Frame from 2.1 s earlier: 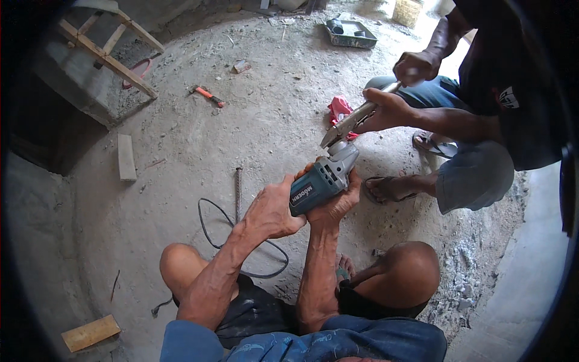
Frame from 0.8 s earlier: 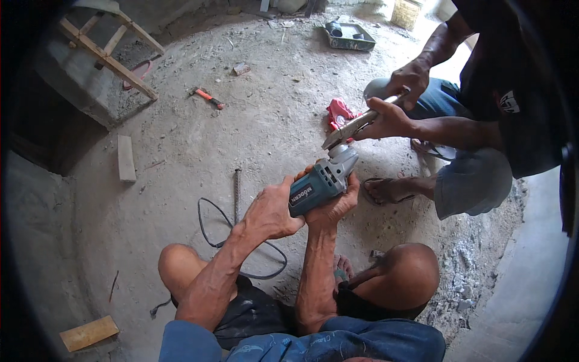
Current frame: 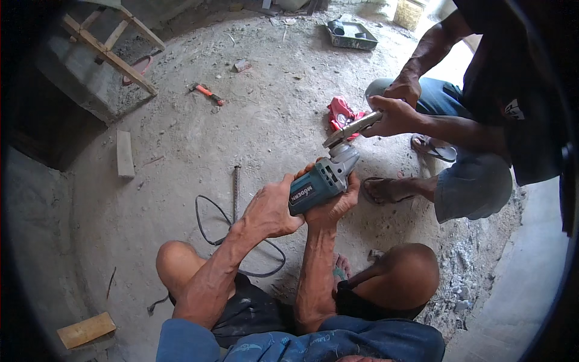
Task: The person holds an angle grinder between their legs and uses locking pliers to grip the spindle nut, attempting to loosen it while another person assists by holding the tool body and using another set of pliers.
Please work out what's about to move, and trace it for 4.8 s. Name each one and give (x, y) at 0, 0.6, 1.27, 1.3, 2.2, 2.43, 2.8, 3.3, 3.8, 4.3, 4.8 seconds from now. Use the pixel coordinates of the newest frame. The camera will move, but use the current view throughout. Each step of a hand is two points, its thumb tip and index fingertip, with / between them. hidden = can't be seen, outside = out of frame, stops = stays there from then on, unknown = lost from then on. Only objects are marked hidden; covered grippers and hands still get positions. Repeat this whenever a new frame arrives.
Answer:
teal angle grinder: (305, 192) (305, 192) (306, 194) (307, 194) (310, 199) (308, 199) (305, 200) (301, 202) (305, 203) (302, 206) (300, 208)
left hand: (297, 215)/(290, 187) (299, 214)/(291, 186) (302, 216)/(295, 186) (302, 217)/(295, 188) (319, 217)/(299, 193) (316, 219)/(296, 196) (313, 217)/(293, 188) (314, 221)/(295, 198) (315, 219)/(294, 196) (294, 167)/(291, 171) (309, 162)/(309, 156)
right hand: (356, 172)/(324, 158) (356, 172)/(324, 158) (357, 174)/(326, 160) (357, 174)/(327, 160) (356, 180)/(326, 164) (355, 181)/(323, 166) (348, 181)/(317, 168) (350, 175)/(313, 167) (348, 176)/(312, 169) (350, 177)/(317, 167) (337, 177)/(306, 168)

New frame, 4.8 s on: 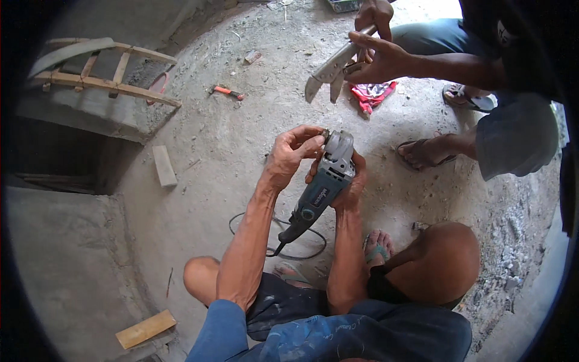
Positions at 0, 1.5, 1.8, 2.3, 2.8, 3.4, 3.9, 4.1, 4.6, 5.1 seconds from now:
left hand: (320, 140)/(323, 133) (304, 133)/(301, 126) (303, 157)/(318, 136) (301, 149)/(311, 130) (295, 147)/(314, 132) (303, 150)/(290, 135) (331, 215)/(307, 178) (328, 217)/(309, 177) (330, 211)/(310, 176) (328, 209)/(313, 183)

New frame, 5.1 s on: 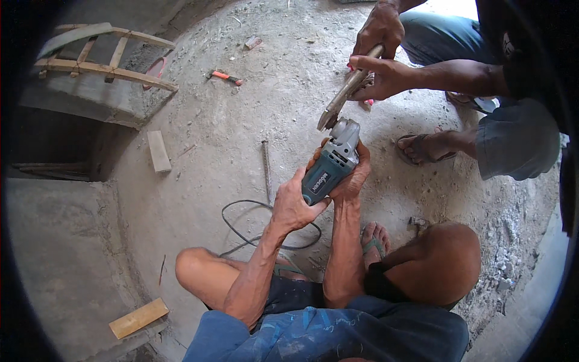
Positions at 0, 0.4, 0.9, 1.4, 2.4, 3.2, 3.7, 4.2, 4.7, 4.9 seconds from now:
right hand: (363, 142)/(326, 139) (364, 142)/(327, 138) (364, 142)/(328, 138) (364, 143)/(331, 137) (365, 144)/(332, 139) stops

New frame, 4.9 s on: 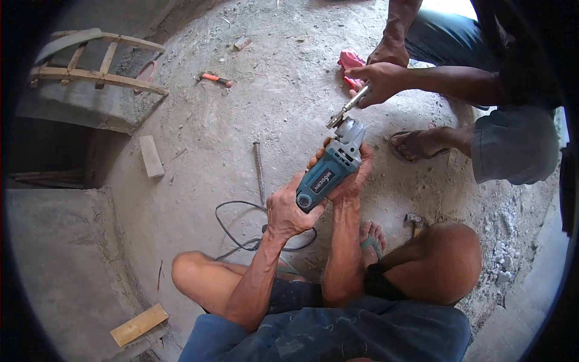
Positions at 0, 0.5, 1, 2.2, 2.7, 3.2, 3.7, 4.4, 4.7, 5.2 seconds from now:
teal angle grinder: (322, 178) (319, 178) (321, 179) (320, 183) (324, 181) (329, 180) (328, 180) (332, 180) stops
left hand: (321, 201)/(309, 176) (323, 201)/(311, 174) (322, 201)/(311, 176) (316, 205)/(306, 176) (318, 202)/(308, 168) (320, 199)/(311, 164) (322, 199)/(310, 164) (325, 201)/(309, 165) (329, 199)/(314, 165) (330, 199)/(314, 166)
right hand: (364, 144)/(329, 139) (367, 145)/(328, 138) (368, 146)/(330, 140) (365, 145)/(325, 142) (374, 148)/(331, 141) (381, 149)/(339, 140) (377, 148)/(336, 139) (374, 149)/(336, 138) (377, 145)/(340, 138) (379, 149)/(341, 139)

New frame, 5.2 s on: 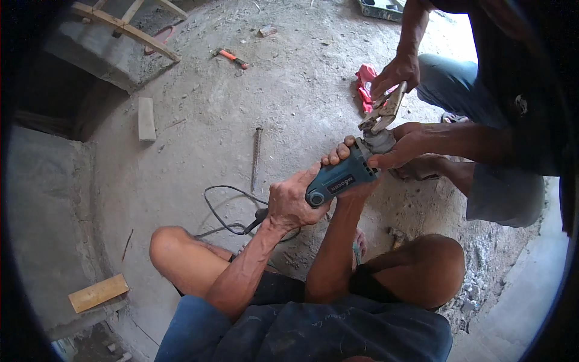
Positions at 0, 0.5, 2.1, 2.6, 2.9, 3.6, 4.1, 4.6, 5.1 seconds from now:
teal angle grinder: (337, 178) (335, 178) (314, 143) (305, 148) (315, 150) (299, 155) stops
metal locking pliers: (386, 107) (386, 107) (386, 107) (386, 107) (386, 107) outside (194, 27) (157, 150) (160, 145)
left hand: (327, 195)/(320, 161) (326, 196)/(320, 161) (322, 159)/(300, 149) (314, 165)/(294, 144) (324, 169)/(304, 146) (319, 134)/(292, 122) (153, 35)/(199, 27) (134, 129)/(158, 127) (145, 124)/(169, 113)
right hand: (383, 159)/(352, 142) (382, 156)/(350, 139) (330, 139)/(311, 146) (383, 91)/(378, 89) (466, 16)/(468, 18) (431, 16)/(431, 13) (228, 26)/(235, 13) (191, 171)/(182, 162) (177, 127)/(182, 147)

